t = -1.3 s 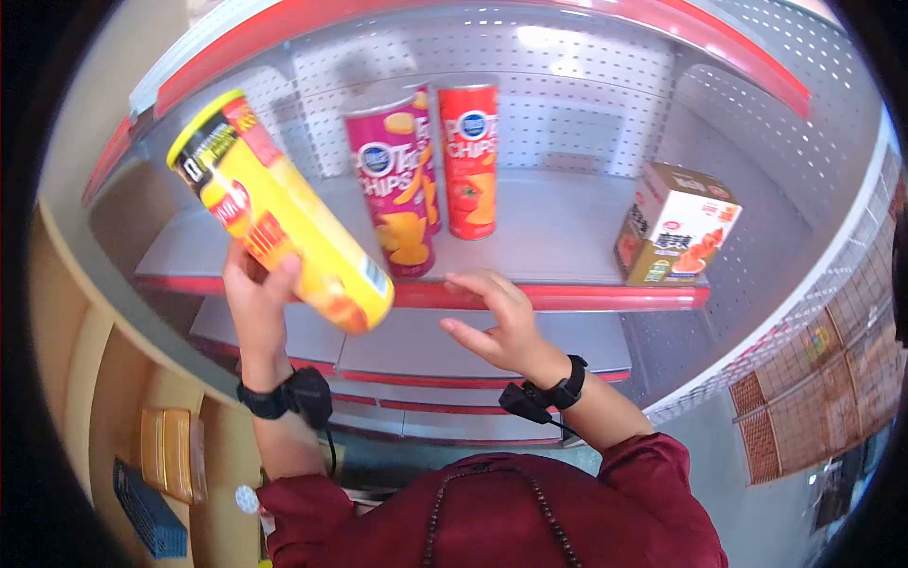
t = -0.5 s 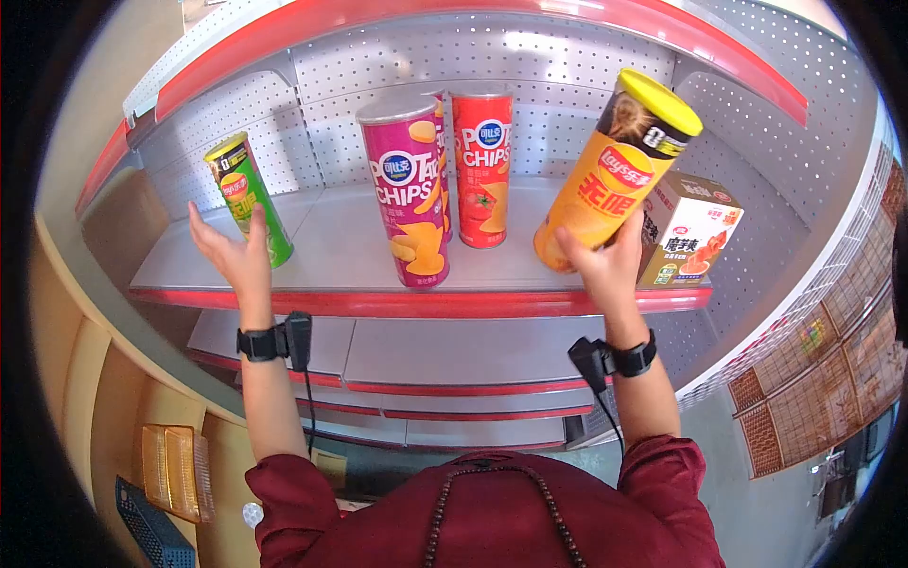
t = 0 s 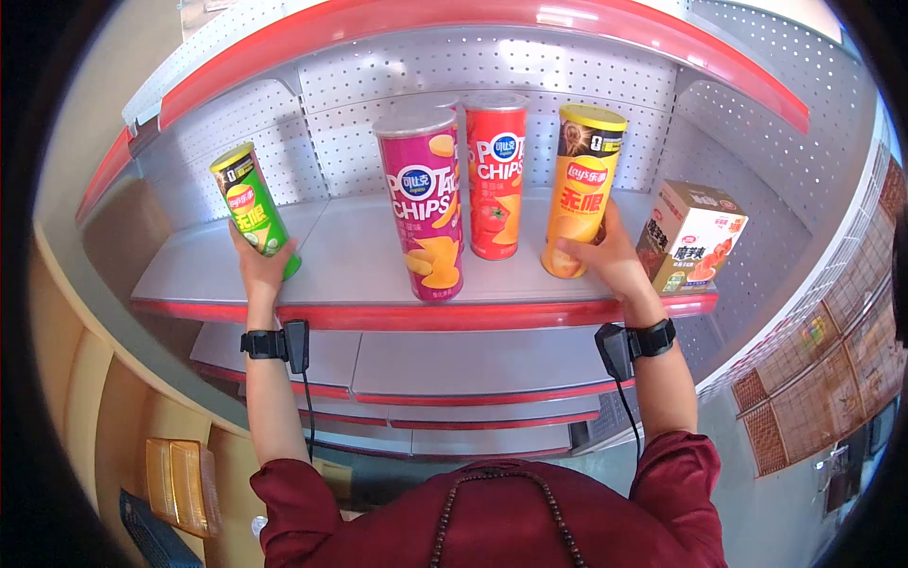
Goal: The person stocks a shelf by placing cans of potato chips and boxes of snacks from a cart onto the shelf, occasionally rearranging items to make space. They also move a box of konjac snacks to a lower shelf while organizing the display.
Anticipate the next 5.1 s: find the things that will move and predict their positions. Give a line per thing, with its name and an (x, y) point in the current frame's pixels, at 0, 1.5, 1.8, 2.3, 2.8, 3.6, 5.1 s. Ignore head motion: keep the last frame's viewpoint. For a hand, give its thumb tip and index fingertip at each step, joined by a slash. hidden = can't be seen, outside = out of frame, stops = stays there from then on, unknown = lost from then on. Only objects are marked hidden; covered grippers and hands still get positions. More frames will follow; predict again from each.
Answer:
yellow Lay's chip can: (583, 192) (551, 174) stops
green Lay's chip can: (255, 210) (569, 227) (627, 189) (612, 189) (595, 178) (604, 175) (604, 175)
left hand: (288, 238)/(230, 217) (583, 333)/(534, 244) (639, 268)/(600, 196) (624, 266)/(596, 208) (610, 271)/(607, 250) (448, 437)/(442, 435) unknown
right hand: (560, 241)/(587, 193) (554, 325)/(598, 211) (654, 227)/(715, 162) (652, 165)/(658, 128) (636, 155)/(645, 119) (440, 418)/(425, 412) outside

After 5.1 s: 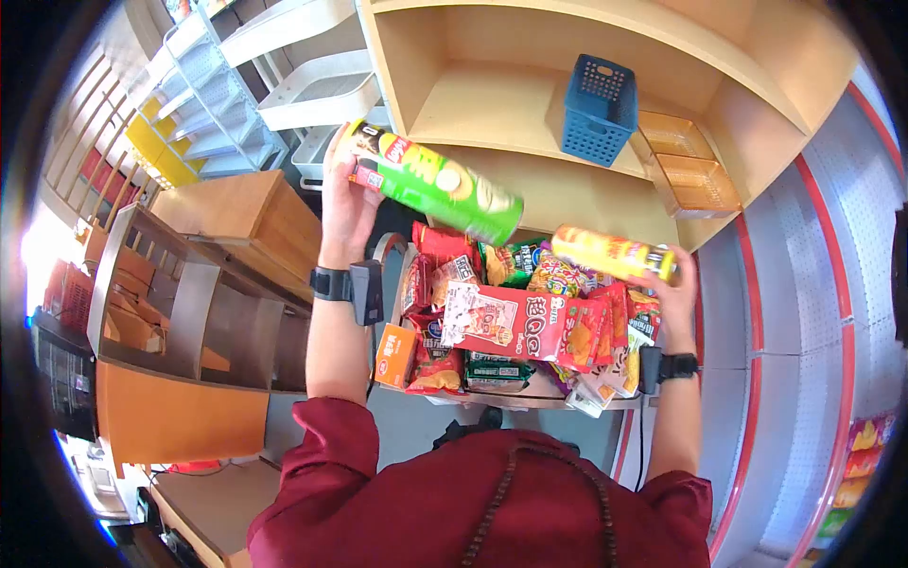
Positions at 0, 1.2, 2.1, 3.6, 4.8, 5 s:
green Lay's chip can: (433, 182) (836, 468) hidden (859, 455) hidden hidden
left hand: (348, 154)/(350, 128) (835, 400)/(838, 370) (865, 418)/(869, 399) (861, 401)/(862, 391) stops

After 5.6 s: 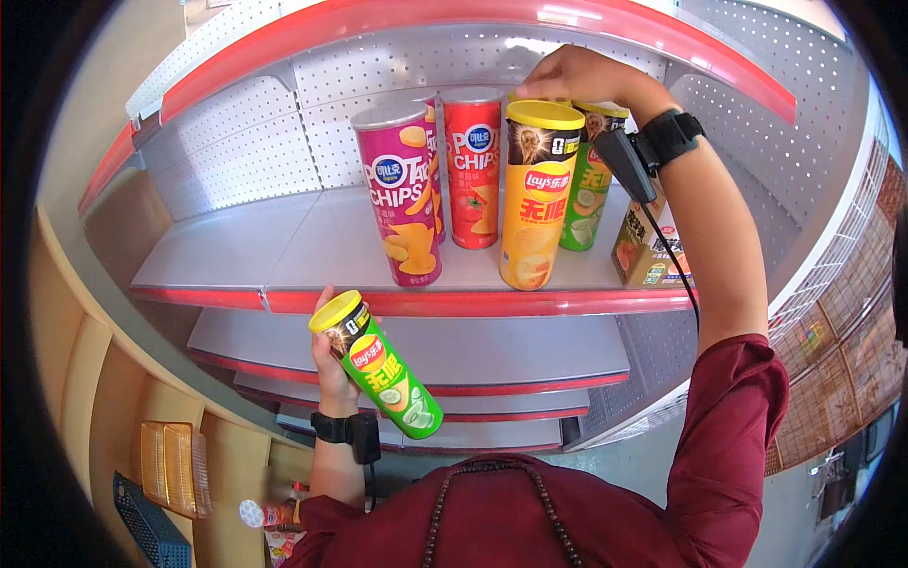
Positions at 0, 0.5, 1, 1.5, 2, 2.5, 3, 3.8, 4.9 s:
yellow Lay's chip can: (538, 196) (537, 199) (540, 199) (558, 202) stops
green Lay's chip can: (377, 366) (377, 370) (379, 368) (487, 370) (633, 277) (638, 198) (620, 205) (613, 205) (613, 205)
left hand: (319, 331)/(334, 286) (317, 332)/(331, 288) (317, 337)/(334, 274) (451, 322)/(479, 264) (563, 327)/(576, 292) (577, 320)/(572, 274) (579, 316)/(574, 271) (569, 327)/(576, 302) (575, 327)/(576, 298)
right hand: (521, 101)/(533, 95) (522, 140)/(530, 100) (529, 146)/(540, 92) (504, 356)/(464, 289) (666, 221)/(649, 157) (657, 138)/(659, 101) (625, 165)/(630, 118) (633, 123)/(627, 95) (628, 94)/(616, 109)

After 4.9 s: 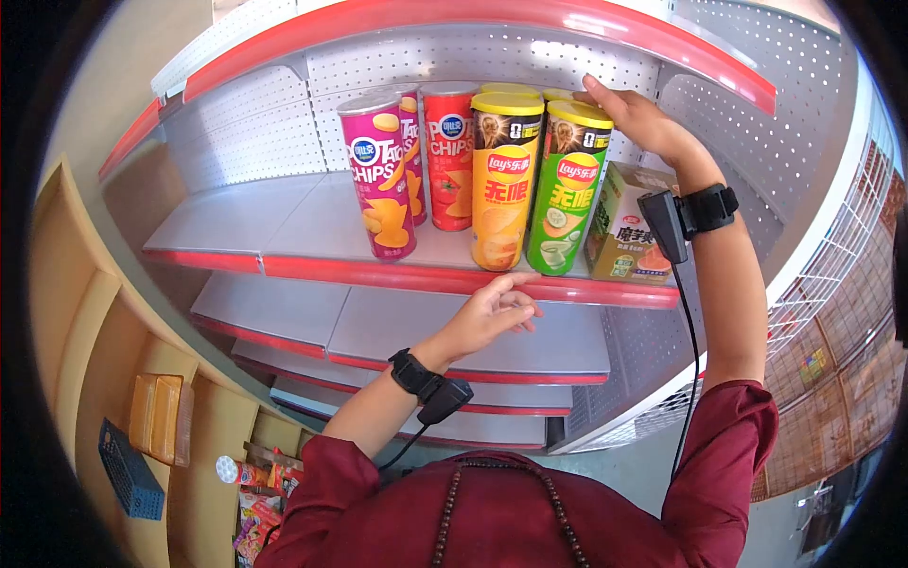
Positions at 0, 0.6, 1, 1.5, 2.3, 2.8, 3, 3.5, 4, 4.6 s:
yellow Lay's chip can: (504, 182) (507, 181) (509, 177) (524, 171) stops
green Lay's chip can: (567, 189) (566, 189) (567, 187) (585, 182) stops
red potato chip can: (244, 473) (244, 473) (244, 473) (244, 473) (244, 473) (237, 475) (210, 465) (271, 453) (401, 361) (474, 234)
left hand: (530, 307)/(537, 281) (517, 246)/(465, 191) (516, 247)/(464, 190) (396, 376)/(389, 361) outside outside outside (324, 500)/(258, 454) (422, 430)/(384, 353) (389, 290)/(357, 253)
right hand: (584, 83)/(587, 103) (576, 148)/(572, 101) (579, 150)/(572, 103) (480, 280)/(475, 273) (282, 500)/(266, 489) (235, 476)/(220, 447) (206, 462)/(196, 420) (220, 427)/(225, 374) (384, 333)/(371, 266) (492, 192)/(500, 117)

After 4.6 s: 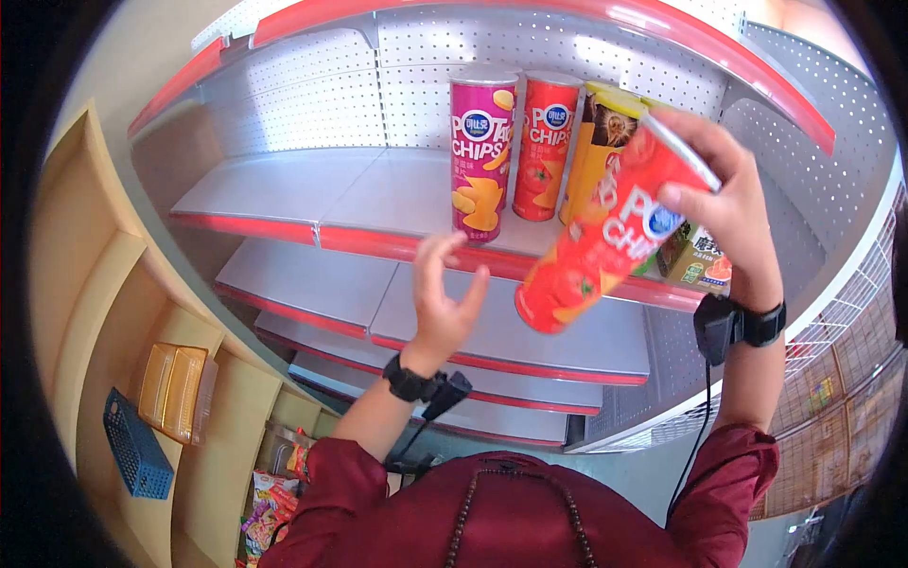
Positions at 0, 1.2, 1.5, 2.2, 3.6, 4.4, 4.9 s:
yellow Lay's chip can: (596, 149) (596, 149) (596, 149) (596, 149) (592, 174) stops
green Lay's chip can: (648, 260) (648, 260) (648, 260) (667, 197) (665, 182) (672, 193) (666, 192)
red potato chip can: (613, 227) (540, 164) stops
left hand: (488, 275)/(456, 232) (491, 213)/(436, 154) (494, 214)/(440, 157) (535, 235)/(538, 203) (584, 271)/(604, 257) stops
right hand: (658, 192)/(656, 123) (542, 126)/(555, 78) (546, 126)/(555, 78) (688, 156)/(689, 128) (629, 264)/(626, 241) (639, 260)/(686, 221) (629, 257)/(679, 220)

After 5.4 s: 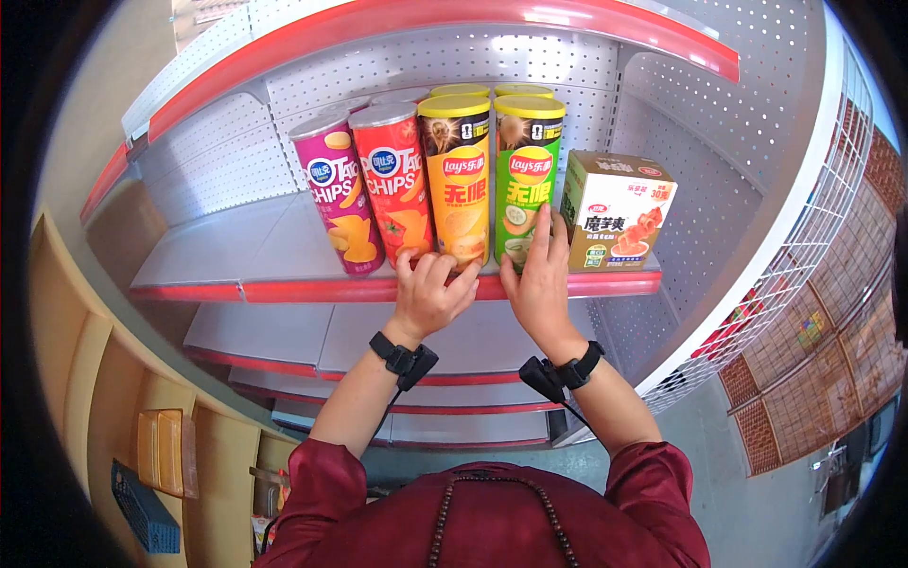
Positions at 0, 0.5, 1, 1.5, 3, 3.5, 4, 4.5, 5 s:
yellow Lay's chip can: (460, 182) (458, 182) (467, 189) (467, 191) (479, 191) stops
green Lay's chip can: (526, 180) (526, 180) (525, 180) (525, 179) (540, 194) stops
left hand: (471, 283)/(474, 265) (472, 284)/(475, 265) (470, 184)/(445, 137) (482, 129)/(463, 109) (346, 382)/(309, 357) outside outside unknown

